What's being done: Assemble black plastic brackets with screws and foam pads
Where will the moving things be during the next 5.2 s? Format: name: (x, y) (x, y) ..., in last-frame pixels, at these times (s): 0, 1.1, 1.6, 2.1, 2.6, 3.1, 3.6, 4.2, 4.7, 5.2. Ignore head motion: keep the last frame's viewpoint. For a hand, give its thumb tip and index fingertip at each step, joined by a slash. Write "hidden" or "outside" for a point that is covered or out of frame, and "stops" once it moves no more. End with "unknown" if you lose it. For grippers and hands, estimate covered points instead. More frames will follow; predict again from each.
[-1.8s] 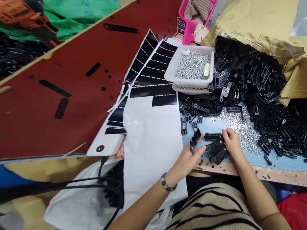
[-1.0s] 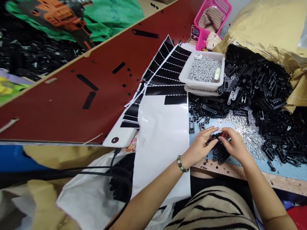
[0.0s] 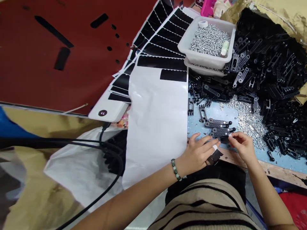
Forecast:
bunch of black plastic brackets: (219, 133) (218, 131) (217, 132) (218, 130) (219, 130) (219, 130) (219, 130) (220, 130) (221, 129) (214, 136)
left hand: (213, 154)/(222, 145) (211, 149)/(220, 146) (207, 151)/(216, 142) (208, 146)/(217, 140) (212, 145)/(218, 135) (212, 145)/(218, 134) (211, 145)/(219, 134) (209, 146)/(218, 136) (212, 142)/(220, 133) (205, 138)/(219, 130)
right hand: (229, 138)/(228, 138) (219, 150)/(216, 148) (221, 133)/(219, 134) (214, 144)/(211, 138) (222, 124)/(222, 125) (221, 124)/(223, 125) (221, 123)/(222, 125) (221, 124)/(223, 125) (224, 123)/(227, 112) (212, 139)/(207, 132)

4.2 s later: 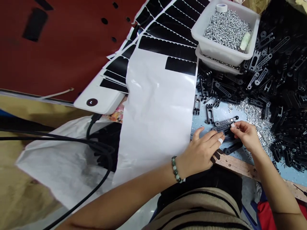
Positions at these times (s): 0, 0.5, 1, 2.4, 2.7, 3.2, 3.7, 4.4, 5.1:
bunch of black plastic brackets: (228, 135) (229, 134) (225, 144) (227, 144) (228, 142) (227, 143) (227, 142) (233, 145) (233, 145)
left hand: (215, 151)/(225, 141) (218, 147)/(228, 137) (214, 144)/(229, 136) (212, 154)/(222, 143) (208, 145)/(220, 131) (215, 147)/(222, 138) (218, 148)/(226, 135) (215, 123)/(218, 98) (235, 98)/(243, 73)
right hand: (230, 128)/(230, 128) (233, 127)/(237, 116) (222, 146)/(217, 138) (223, 146)/(222, 134) (234, 138)/(232, 135) (232, 129)/(232, 130) (231, 129)/(232, 128) (237, 116)/(237, 115) (254, 108)/(263, 91)

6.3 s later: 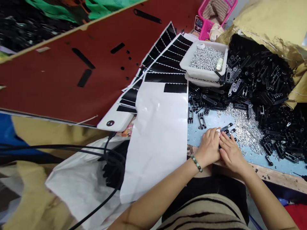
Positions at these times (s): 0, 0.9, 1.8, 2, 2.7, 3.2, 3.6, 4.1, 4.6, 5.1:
bunch of black plastic brackets: (225, 135) (94, 198) hidden hidden hidden hidden hidden hidden hidden hidden
black perforated plastic bracket: hidden hidden (215, 124) (222, 131) (225, 130) (221, 133) (214, 133) (205, 132) (220, 138) (212, 123)
short black ball-end link: hidden hidden hidden hidden hidden (293, 113) (236, 133) (223, 137) (226, 138) (219, 121)
left hand: (219, 146)/(223, 130) (112, 189)/(108, 182) (217, 127)/(216, 124) (225, 132)/(224, 132) (226, 131)/(227, 125) (222, 133)/(223, 126) (214, 137)/(217, 124) (204, 135)/(208, 130) (223, 142)/(221, 139) (215, 125)/(214, 126)
right hand: (220, 150)/(214, 139) (210, 135)/(210, 128) (262, 118)/(263, 116) (274, 113)/(283, 112) (289, 112)/(289, 112) (291, 116)/(289, 113) (237, 135)/(237, 134) (226, 138)/(226, 136) (226, 141)/(225, 140) (233, 131)/(232, 131)

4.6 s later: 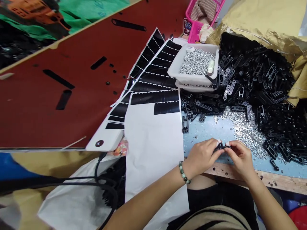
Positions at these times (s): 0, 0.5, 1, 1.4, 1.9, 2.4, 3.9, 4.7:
black perforated plastic bracket: (219, 146) (209, 132) (230, 136) (227, 137) (225, 145) (222, 143) stops
black perforated plastic bracket: hidden hidden hidden hidden hidden (235, 118) (231, 130) (227, 133)
short black ball-end link: (226, 146) (217, 127) (237, 137) (233, 139) (230, 148) stops
left hand: (223, 150)/(221, 147) (213, 133)/(212, 134) (229, 137)/(231, 137) (226, 139)/(229, 137) (224, 145)/(227, 145) (237, 123)/(237, 121) (231, 132)/(232, 132) (229, 132)/(230, 134)
right hand: (226, 149)/(226, 148) (234, 135)/(233, 135) (241, 142)/(239, 138) (241, 144)/(238, 139) (243, 128)/(245, 122) (277, 116)/(275, 108) (237, 138)/(239, 136) (234, 140)/(231, 137)

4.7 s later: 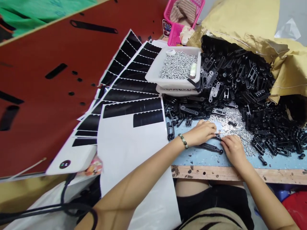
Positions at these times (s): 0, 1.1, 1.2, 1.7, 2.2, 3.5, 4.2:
black perforated plastic bracket: (215, 137) (210, 146) stops
black perforated plastic bracket: hidden (219, 124) (220, 125) (220, 137) (219, 136) hidden hidden
short black ball-end link: hidden (226, 124) (226, 124) (225, 139) (224, 137) hidden hidden
left hand: (218, 136)/(219, 137) (223, 128)/(221, 128) (225, 130)/(222, 128) (221, 139)/(222, 138) (218, 135)/(220, 135) (212, 134)/(213, 135) (213, 134)/(215, 136)
right hand: (223, 143)/(220, 140) (230, 126)/(228, 125) (229, 127)/(225, 126) (227, 140)/(226, 141) (225, 141)/(223, 139) (220, 139)/(219, 137) (218, 142)/(217, 142)

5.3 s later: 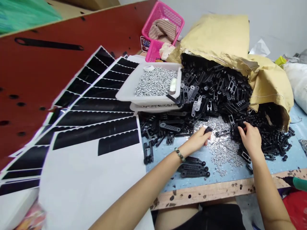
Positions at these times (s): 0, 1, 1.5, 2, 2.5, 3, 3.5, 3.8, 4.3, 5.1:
black perforated plastic bracket: (208, 130) (206, 137) (205, 144) (194, 140) (202, 148) (198, 157) stops
black perforated plastic bracket: hidden hidden hidden hidden hidden hidden (206, 137) (206, 133) (207, 141) (196, 136)
short black ball-end link: hidden (215, 136) (211, 143) (203, 137) (208, 148) (206, 158) stops
short black ball-end link: hidden hidden hidden hidden hidden hidden hidden (240, 119) (215, 138) (205, 134)
left hand: (212, 133)/(210, 136) (211, 140)/(211, 138) (211, 146)/(205, 147) (198, 141)/(200, 140) (202, 146)/(206, 147) (206, 146)/(209, 141) (211, 138)/(210, 138) (211, 135)/(209, 139) (213, 144)/(211, 143) (199, 137)/(199, 138)
right hand: (242, 127)/(245, 122) (217, 138)/(213, 134) (212, 144)/(212, 144) (205, 149)/(209, 145) (210, 151)/(208, 147) (222, 140)/(217, 136) (240, 117)/(242, 113) (243, 116)/(239, 116) (214, 134)/(212, 133) (204, 149)/(207, 147)

